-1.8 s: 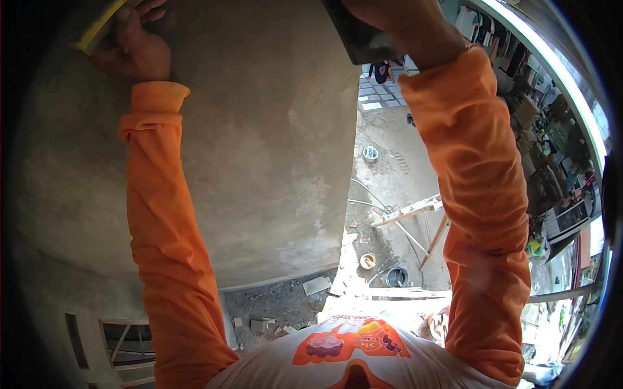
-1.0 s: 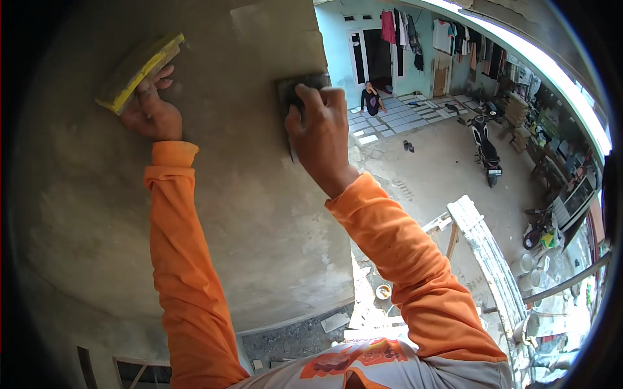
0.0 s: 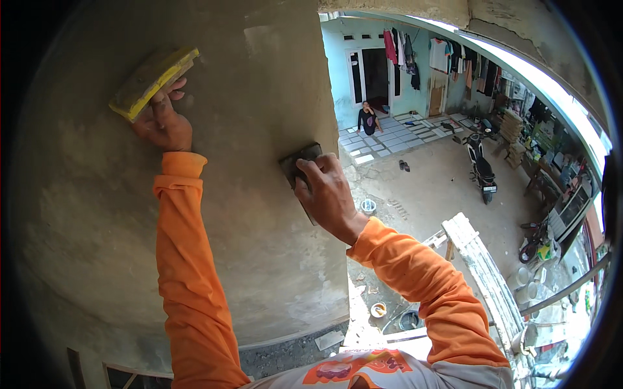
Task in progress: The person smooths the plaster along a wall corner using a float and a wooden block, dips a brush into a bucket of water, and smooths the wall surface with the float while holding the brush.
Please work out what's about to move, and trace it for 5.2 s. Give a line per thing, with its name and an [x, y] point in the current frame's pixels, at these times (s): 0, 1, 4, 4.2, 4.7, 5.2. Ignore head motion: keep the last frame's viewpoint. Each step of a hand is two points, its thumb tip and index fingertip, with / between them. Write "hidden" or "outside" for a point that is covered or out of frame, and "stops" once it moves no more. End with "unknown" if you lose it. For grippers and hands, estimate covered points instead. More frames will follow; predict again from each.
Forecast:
black plastering float: [306, 177] [341, 237] [450, 348] [406, 306] [314, 211] [348, 277]
yellow plastering float: [154, 83] [156, 78] [235, 239] [188, 196] [258, 211] [251, 201]
left hand: [154, 82]/[150, 66] [159, 73]/[159, 59] [228, 249]/[236, 221] [168, 233]/[179, 193] [246, 213]/[248, 183] [229, 209]/[237, 178]
right hand: [301, 175]/[302, 156] [348, 228]/[352, 213] [460, 335]/[452, 334] [411, 295]/[406, 286] [318, 204]/[301, 180] [347, 265]/[325, 255]

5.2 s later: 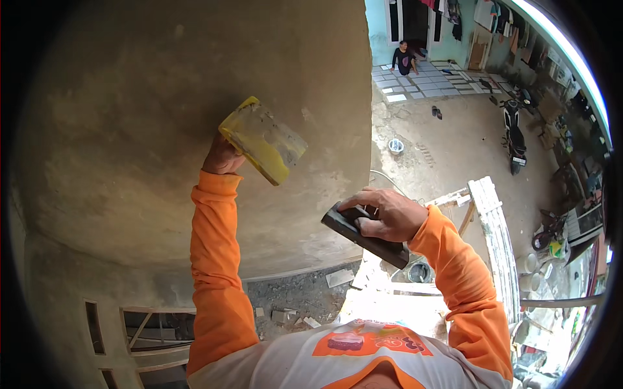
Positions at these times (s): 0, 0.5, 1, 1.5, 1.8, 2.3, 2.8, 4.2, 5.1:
black plastering float: [364, 234] [355, 139] [360, 123] [344, 135] [358, 101] [339, 164] [345, 169] [404, 200] [396, 261]
yellow plastering float: [263, 140] [136, 38] [153, 34] [165, 28] [162, 31] [166, 26] [159, 33] [130, 56] [349, 210]
left hand: [237, 150]/[248, 114] [137, 40]/[137, 20] [159, 32]/[150, 17] [163, 25]/[156, 15] [160, 30]/[159, 16] [167, 26]/[162, 13] [162, 30]/[153, 18] [121, 77]/[137, 47] [316, 216]/[335, 186]
right hand: [365, 221]/[342, 206] [354, 140]/[381, 126] [359, 123]/[383, 105] [338, 134]/[355, 117] [355, 97]/[377, 77] [335, 166]/[346, 148] [342, 172]/[357, 156] [425, 182]/[404, 167] [403, 257]/[391, 249]

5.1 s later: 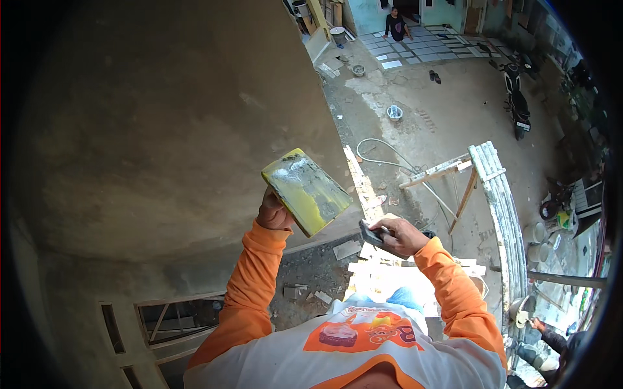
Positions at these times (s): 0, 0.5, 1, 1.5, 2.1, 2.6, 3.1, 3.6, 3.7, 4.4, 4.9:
black plastering float: [380, 239] [348, 50] outside [339, 87] [326, 79] [354, 116] [359, 154] [291, 16] [301, 37] [266, 40] [270, 7]
yellow plastering float: [307, 192] [103, 45] [114, 35] [114, 40] [110, 41] [101, 49] [99, 46] [108, 42] [110, 35] [81, 42] [105, 45]
left hand: [271, 201]/[291, 168] [95, 52]/[108, 25] [108, 43]/[114, 21] [111, 42]/[113, 25] [110, 42]/[108, 21] [108, 48]/[113, 24] [102, 43]/[121, 12] [116, 36]/[125, 11] [117, 34]/[126, 9] [86, 44]/[101, 12] [114, 45]/[116, 21]
right hand: [387, 234]/[373, 226] [357, 27]/[342, 8] outside [337, 70]/[332, 63] [325, 56]/[316, 45] [353, 99]/[349, 89] [357, 138]/[352, 128] outside [298, 11]/[293, 8] [270, 4]/outside outside

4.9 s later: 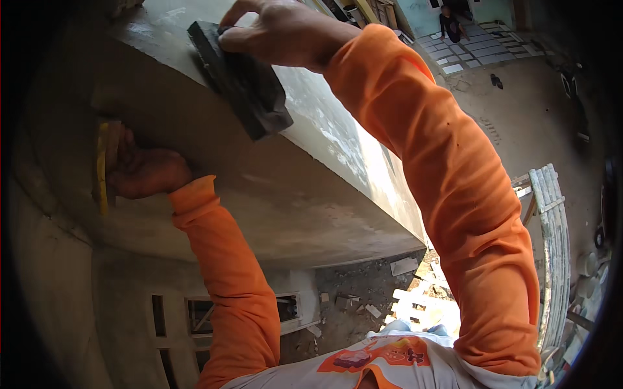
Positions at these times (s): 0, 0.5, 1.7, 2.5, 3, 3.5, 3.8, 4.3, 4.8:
black plastering float: [240, 82] [381, 202] [225, 57] [270, 101] [220, 90] [383, 205] [228, 94] [322, 151] [348, 129]
yellow plastering float: [104, 165] [101, 167] [108, 161] [105, 165] [105, 164] [95, 174] [84, 169] [80, 172] [98, 170]
left hand: [109, 172]/[106, 133] [109, 176]/[111, 133] [107, 174]/[102, 140] [104, 175]/[100, 145] [110, 174]/[108, 135] [105, 186]/[104, 142] [90, 190]/[89, 144] [94, 192]/[81, 162] [104, 179]/[112, 131]
right hand: [224, 38]/[235, 26] [377, 185]/[379, 177] [205, 24]/[210, 13] [253, 67]/[254, 57] [205, 46]/[218, 33] [383, 190]/[384, 185] [238, 72]/[239, 56] [319, 131]/[312, 118] [348, 117]/[342, 106]

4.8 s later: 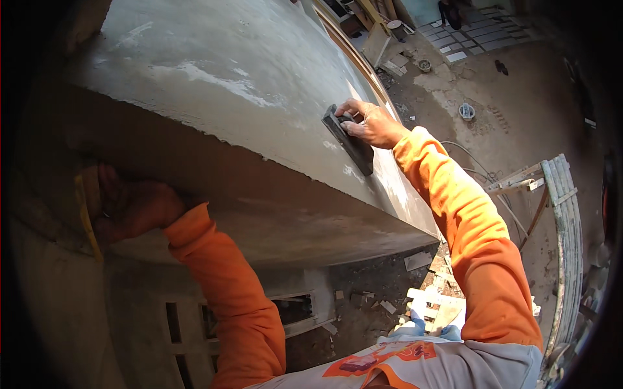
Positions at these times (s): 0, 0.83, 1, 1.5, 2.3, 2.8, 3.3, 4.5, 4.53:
black plastering float: [349, 139] [284, 103] [274, 119] [282, 91] [196, 88] [207, 74] [376, 186] [394, 197] [383, 195]
yellow plastering float: [88, 212] [96, 215] [94, 214] [98, 201] [97, 206] [97, 211] [78, 213] hidden hidden
left hand: [95, 221]/[97, 170] [101, 226]/[94, 177] [97, 224]/[91, 179] [101, 216]/[91, 175] [100, 218]/[91, 182] [99, 225]/[88, 186] [86, 226]/[82, 180] [86, 215]/[88, 178] [82, 218]/[84, 182]
right hand: [347, 126]/[340, 114] [284, 94]/[269, 82] [269, 99]/[256, 87] [273, 67]/[264, 55] [184, 66]/[166, 56] [188, 44]/[184, 34] [372, 174]/[365, 161] [395, 193]/[391, 186] [390, 193]/[386, 185]

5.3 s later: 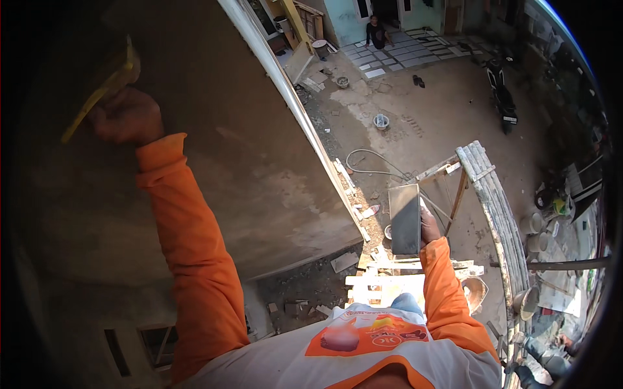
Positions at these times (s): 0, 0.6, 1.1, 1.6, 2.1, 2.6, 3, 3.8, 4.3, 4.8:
black plastering float: [405, 220] [380, 190] [387, 240] [314, 166] [280, 191] [295, 175] [300, 165] [282, 143] [282, 151] [272, 170]
yellow plastering float: [103, 91] [348, 233] [152, 148] [41, 125] [34, 132] [36, 123] [41, 123] [45, 111] [52, 110] [55, 112]
left hand: [88, 115]/[98, 79] [318, 237]/[346, 214] [144, 174]/[147, 146] [50, 118]/[48, 109] [47, 119]/[37, 126] [45, 124]/[48, 110] [50, 121]/[60, 99] [55, 106]/[49, 110] [59, 108]/[58, 101] [59, 110]/[61, 99]
right hand: [416, 202]/[407, 193] [402, 182]/[396, 160] [391, 225]/[393, 219] [328, 162]/[340, 161] [295, 181]/[307, 175] [302, 167]/[312, 166] [308, 158]/[318, 158] [292, 140]/[308, 138] [292, 145]/[308, 140] [287, 155]/[299, 151]

